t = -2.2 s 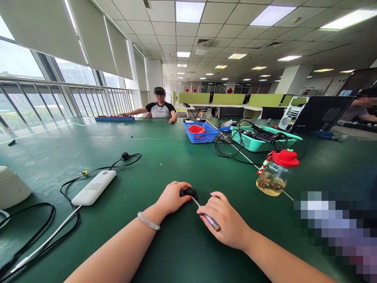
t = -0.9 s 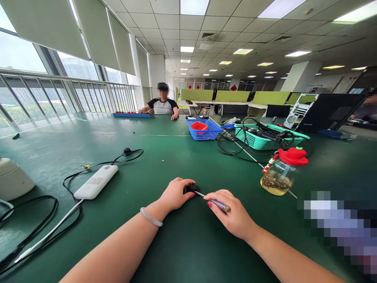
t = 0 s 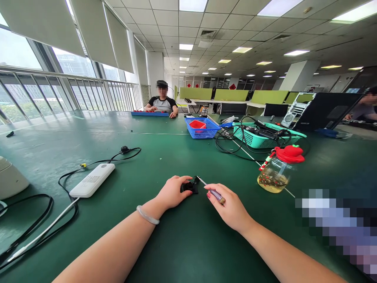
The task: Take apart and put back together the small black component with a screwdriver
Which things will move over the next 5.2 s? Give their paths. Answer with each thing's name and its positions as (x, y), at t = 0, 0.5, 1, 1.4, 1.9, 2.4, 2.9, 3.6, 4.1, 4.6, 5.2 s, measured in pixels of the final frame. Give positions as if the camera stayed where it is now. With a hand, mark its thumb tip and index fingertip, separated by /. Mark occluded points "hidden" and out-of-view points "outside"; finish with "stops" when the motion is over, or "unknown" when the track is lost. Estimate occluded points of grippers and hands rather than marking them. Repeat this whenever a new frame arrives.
small screwdriver: (213, 192) (213, 196) (214, 192) (211, 194) (216, 198) (215, 204) (215, 200) (215, 192) (212, 186) (211, 186) (214, 188)
left hand: (191, 193)/(193, 179) (192, 195)/(194, 182) (190, 194)/(194, 182) (191, 194)/(193, 183) (191, 196)/(193, 181) (191, 197)/(194, 182) (191, 196)/(195, 183) (188, 183)/(191, 173) (181, 184)/(184, 181) (192, 190)/(194, 187) (189, 187)/(191, 181)
right hand: (210, 193)/(205, 190) (210, 195)/(204, 194) (210, 191)/(206, 192) (208, 195)/(203, 194) (213, 198)/(208, 202) (212, 204)/(207, 208) (211, 199)/(205, 201) (213, 194)/(207, 190) (211, 189)/(207, 184) (210, 190)/(205, 184) (213, 188)/(208, 187)

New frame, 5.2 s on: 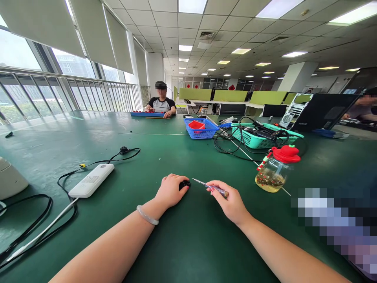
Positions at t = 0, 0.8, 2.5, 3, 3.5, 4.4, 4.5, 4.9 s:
small black component housing: (184, 185) (178, 182) (82, 228) (83, 226) (83, 224) (85, 220) (86, 221) (103, 220)
left hand: (187, 187)/(190, 181) (181, 183)/(180, 180) (77, 221)/(81, 221) unknown

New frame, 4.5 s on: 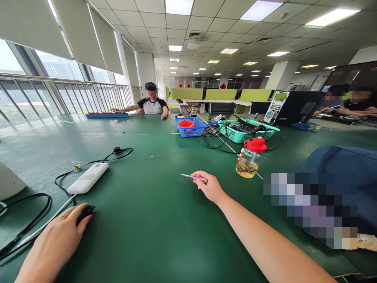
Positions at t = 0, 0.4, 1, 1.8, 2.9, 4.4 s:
small screwdriver: (196, 178) (196, 177) (195, 191) (185, 201) (195, 180) (190, 193)
small black component housing: (85, 213) (102, 210) (177, 180) (175, 181) (178, 184) (179, 184)
left hand: (89, 211)/(89, 205) (103, 212)/(107, 202) (176, 181)/(180, 167) (176, 184)/(174, 179) (177, 187)/(181, 178) (179, 189)/(181, 178)
right hand: (195, 179)/(191, 178) (195, 178)/(191, 177) (190, 190)/(189, 194) (180, 201)/(183, 203) (192, 178)/(191, 181) (187, 194)/(184, 198)

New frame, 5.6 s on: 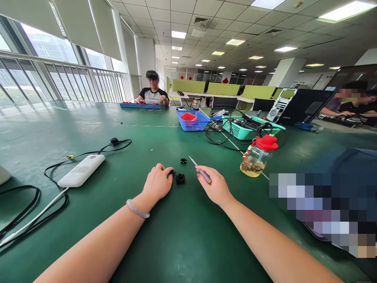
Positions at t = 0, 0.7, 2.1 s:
left hand: (172, 174)/(173, 168) (180, 179)/(183, 175) (181, 180)/(182, 177)
right hand: (200, 174)/(195, 169) (199, 170)/(194, 166) (209, 166)/(205, 166)

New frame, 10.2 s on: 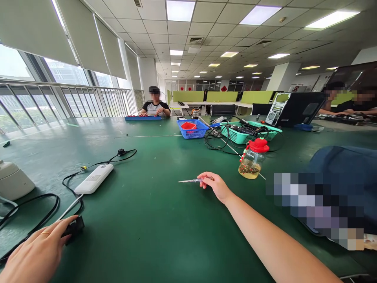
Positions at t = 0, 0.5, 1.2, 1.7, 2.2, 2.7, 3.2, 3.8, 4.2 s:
small screwdriver: (193, 181) (199, 174) (201, 171) (196, 197) (191, 198) stops
small black component housing: hidden (104, 206) (182, 182) stops
right hand: (201, 177)/(198, 178) (201, 176)/(198, 174) (200, 177)/(194, 173) (188, 202)/(194, 202) (186, 201)/(189, 204) (186, 197)/(189, 200) (187, 195)/(190, 199) (186, 200)/(190, 203) (186, 199)/(189, 202)

